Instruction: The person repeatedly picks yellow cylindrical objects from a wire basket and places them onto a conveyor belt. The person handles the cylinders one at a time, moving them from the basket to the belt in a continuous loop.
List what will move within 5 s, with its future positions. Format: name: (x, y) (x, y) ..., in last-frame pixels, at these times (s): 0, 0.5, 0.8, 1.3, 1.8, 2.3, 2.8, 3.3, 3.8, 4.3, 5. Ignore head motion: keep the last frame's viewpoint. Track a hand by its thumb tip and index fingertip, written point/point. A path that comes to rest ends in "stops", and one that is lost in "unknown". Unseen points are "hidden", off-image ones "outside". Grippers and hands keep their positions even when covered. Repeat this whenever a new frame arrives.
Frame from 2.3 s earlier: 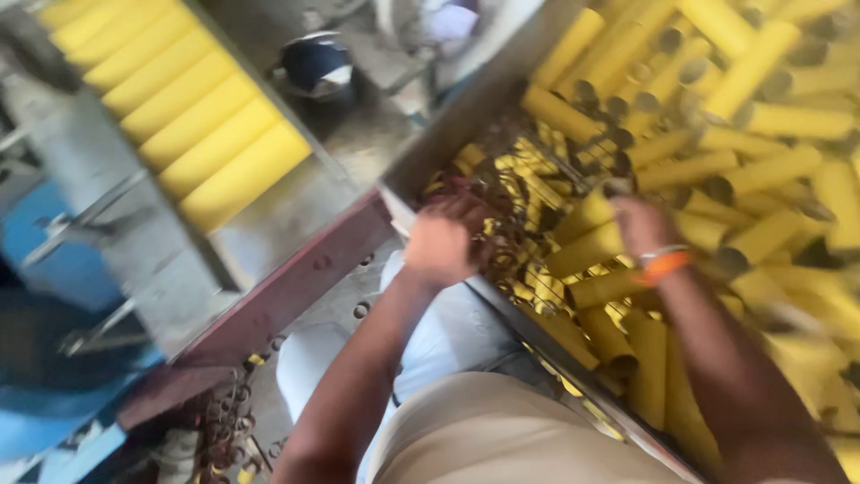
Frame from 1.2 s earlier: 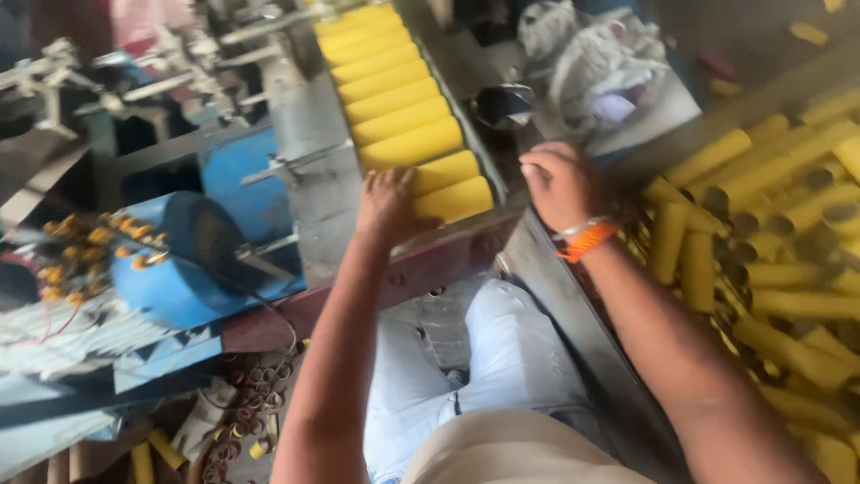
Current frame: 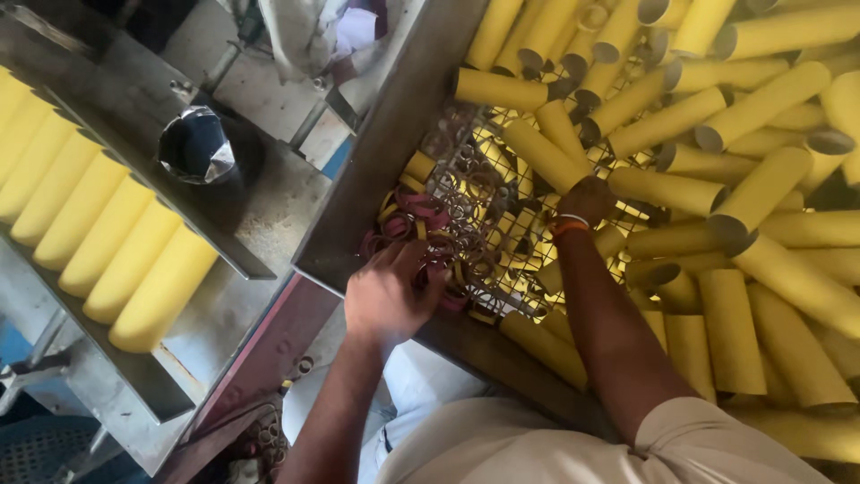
pair of yellow tubes: (555, 151) (521, 189) (414, 257) (152, 356) (211, 306) (136, 279) stops
pair of yellow tubes: hidden hidden hidden hidden hidden (467, 216) (471, 240) (429, 313) (257, 343) (157, 359) (151, 293)
left hand: (437, 268)/(426, 245) (439, 282)/(424, 258) (377, 341)/(361, 312) (188, 406)/(78, 388) (251, 342)/(165, 300) (437, 297)/(399, 238) (430, 294)/(404, 255) (423, 292)/(393, 256) (273, 387)/(269, 391) (224, 379)/(105, 351) (428, 315)/(398, 255)
right hand: (579, 175)/(576, 175) (577, 157)/(585, 133) (536, 190)/(535, 154) (237, 247)/(201, 239) (421, 181)/(415, 173) (528, 273)/(533, 248) (472, 222)/(454, 195) (474, 226)/(454, 218) (383, 201)/(380, 153) (224, 258)/(197, 249) (546, 192)/(567, 176)

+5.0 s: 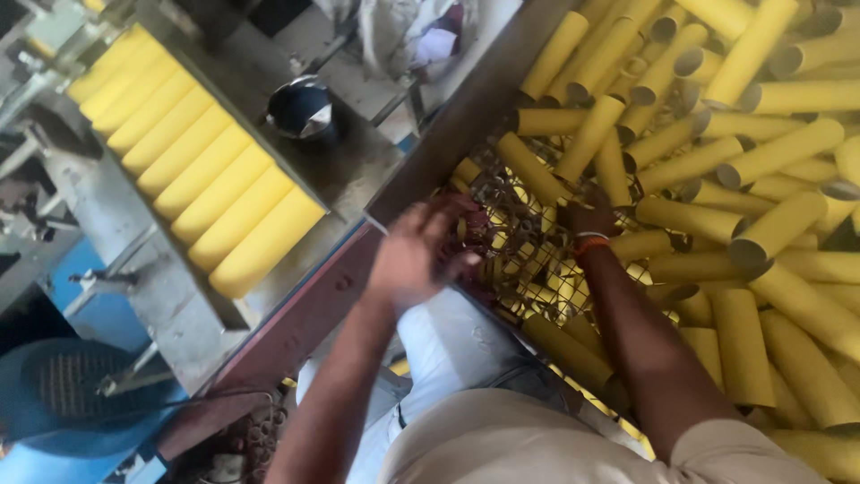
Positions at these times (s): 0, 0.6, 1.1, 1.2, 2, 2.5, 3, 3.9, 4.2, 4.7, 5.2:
pair of yellow tubes: (562, 153) (554, 149) (553, 194) (555, 183) (293, 239) (270, 241) (198, 219) stops
pair of yellow tubes: hidden hidden hidden hidden hidden hidden (608, 209) (590, 224) (584, 233) (563, 171) (212, 257)
left hand: (470, 258)/(451, 202) (490, 254)/(475, 219) (485, 247)/(480, 221) (482, 251)/(478, 229) (280, 320)/(202, 295) (292, 281)/(228, 231) (469, 277)/(454, 217) (471, 260)/(461, 237) (475, 263)/(469, 234) (460, 294)/(451, 255) (272, 288)/(154, 233)
right hand: (566, 197)/(586, 186) (543, 172)/(565, 167) (587, 196)/(598, 188) (600, 183)/(608, 168) (346, 184)/(332, 148) (381, 184)/(377, 169) (564, 260)/(567, 243) (618, 235)/(627, 229) (612, 254)/(620, 246) (634, 156)/(623, 146) (287, 190)/(254, 181)

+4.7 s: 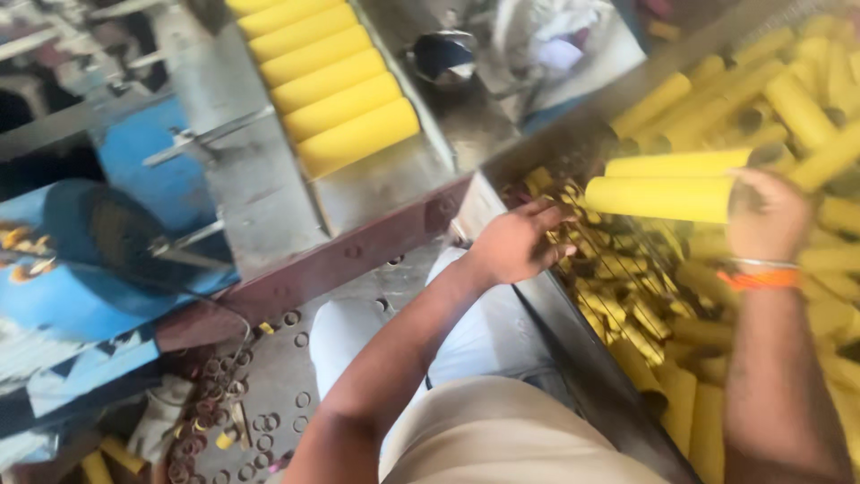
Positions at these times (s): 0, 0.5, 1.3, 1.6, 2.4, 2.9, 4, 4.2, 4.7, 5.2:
pair of yellow tubes: (668, 186) (411, 122) (318, 55) stops
pair of yellow tubes: hidden hidden (740, 295) (740, 295) (715, 290) (705, 287) (378, 151) (384, 151) (336, 101) (336, 101)
left hand: (567, 249)/(569, 214) (417, 181)/(350, 91) (590, 263)/(597, 203) (588, 275)/(589, 233) (574, 272)/(579, 233) (576, 265)/(579, 238) (380, 213)/(341, 126) (409, 212)/(374, 121) (568, 238)/(567, 201) (563, 232)/(535, 214)
right hand: (739, 191)/(732, 180) (453, 105)/(435, 85) (666, 282)/(676, 268) (726, 289)/(766, 269) (741, 273)/(760, 257) (721, 290)/(745, 285) (458, 141)/(459, 117) (571, 209)/(576, 195) (658, 263)/(660, 243) (672, 242)/(676, 237)

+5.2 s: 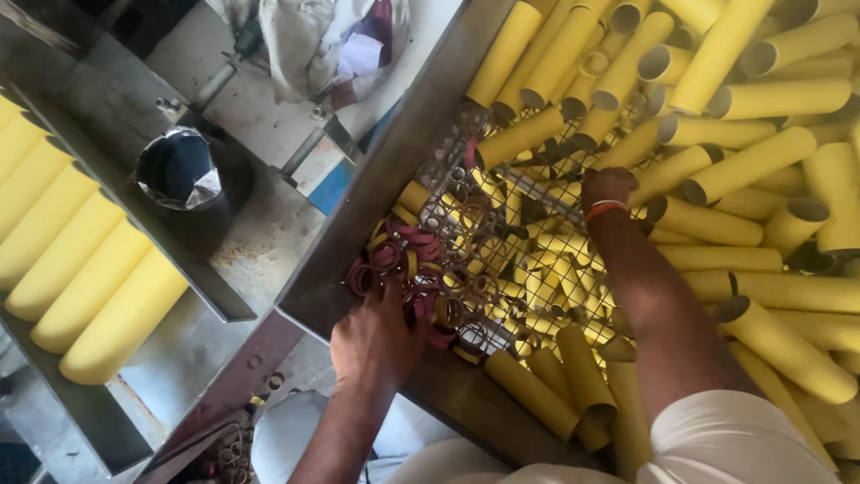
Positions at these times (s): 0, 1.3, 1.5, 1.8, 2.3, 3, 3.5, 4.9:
pair of yellow tubes: (648, 161) (172, 344) (181, 335) (120, 320) stops
pair of yellow tubes: hidden hidden hidden (530, 68) (530, 68) (538, 45) (440, 210) (90, 361)
left hand: (428, 307)/(394, 293) (230, 369)/(135, 324) (244, 364)/(142, 318) (389, 345)/(342, 279) (435, 302)/(408, 263) (423, 286)/(406, 271) (424, 306)/(379, 253) (440, 370)/(417, 305)
right hand: (594, 190)/(597, 180) (266, 231)/(241, 224) (453, 205)/(444, 195) (528, 270)/(534, 243) (496, 144)/(518, 114) (504, 106)/(512, 101) (527, 143)/(505, 142) (547, 312)/(554, 292)

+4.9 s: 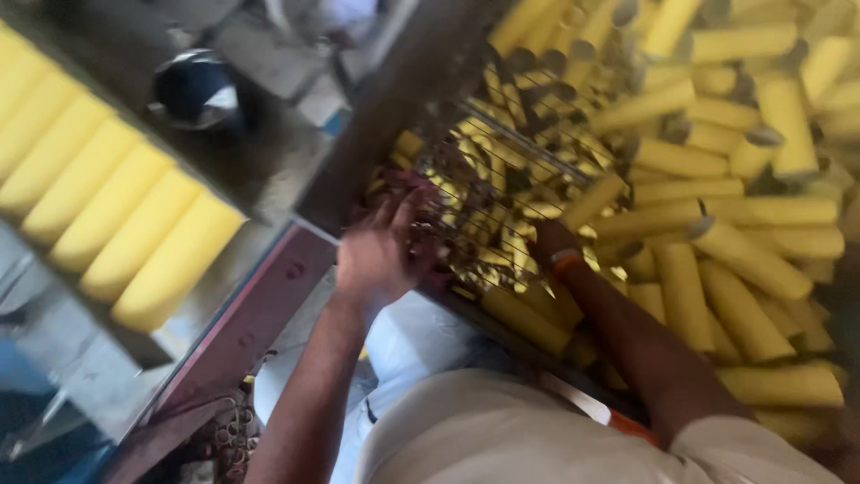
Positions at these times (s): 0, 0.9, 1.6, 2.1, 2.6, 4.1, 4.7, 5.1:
pair of yellow tubes: hidden (524, 211) (457, 192) (161, 235) (180, 230) (77, 221) stops
pair of yellow tubes: hidden hidden hidden hidden hidden (500, 175) (203, 234) (206, 236)
left hand: (431, 246)/(410, 186) (429, 224)/(412, 192) (424, 252)/(370, 179) (242, 269)/(97, 212) (250, 256)/(147, 204) (410, 253)/(391, 207) (90, 340)/(15, 314) (246, 282)/(149, 229)
right hand: (527, 243)/(534, 225) (510, 180)/(498, 160) (500, 137)/(489, 123) (171, 179)/(148, 165) (481, 118)/(478, 104) (506, 153)/(496, 155) (227, 166)/(207, 153) (288, 146)/(274, 149)

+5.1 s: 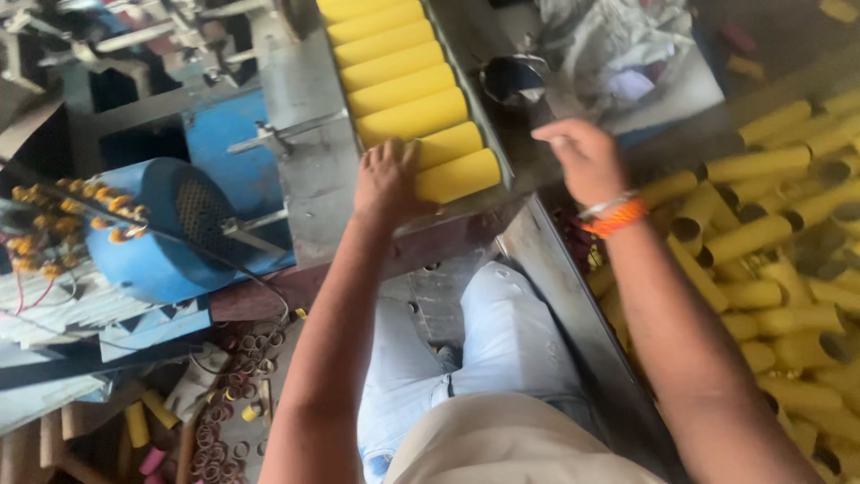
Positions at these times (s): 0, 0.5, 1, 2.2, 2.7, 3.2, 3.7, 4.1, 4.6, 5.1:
pair of yellow tubes: (446, 164) (382, 75) stops
pair of yellow tubes: hidden (637, 239) (632, 240) (587, 147) (435, 150) (418, 145) (407, 136) stops
pair of yellow tubes: hidden hidden hidden hidden hidden (603, 293) (593, 311) (585, 307) (703, 133) (514, 163)
left hand: (440, 213)/(412, 136) (538, 235)/(532, 163) (606, 276)/(599, 239) (538, 281)/(535, 259) (444, 201)/(396, 120) (413, 188)/(386, 120) (530, 266)/(525, 215) (497, 282)/(483, 250) (468, 283)/(455, 253) (405, 269)/(409, 261)
right hand: (556, 142)/(544, 138) (670, 268)/(682, 253) (623, 254)/(612, 246) (675, 123)/(681, 103) (465, 117)/(464, 100) (683, 220)/(688, 217) (594, 279)/(581, 268) (577, 283)/(574, 272) (812, 141)/(806, 122) (591, 142)/(587, 134)

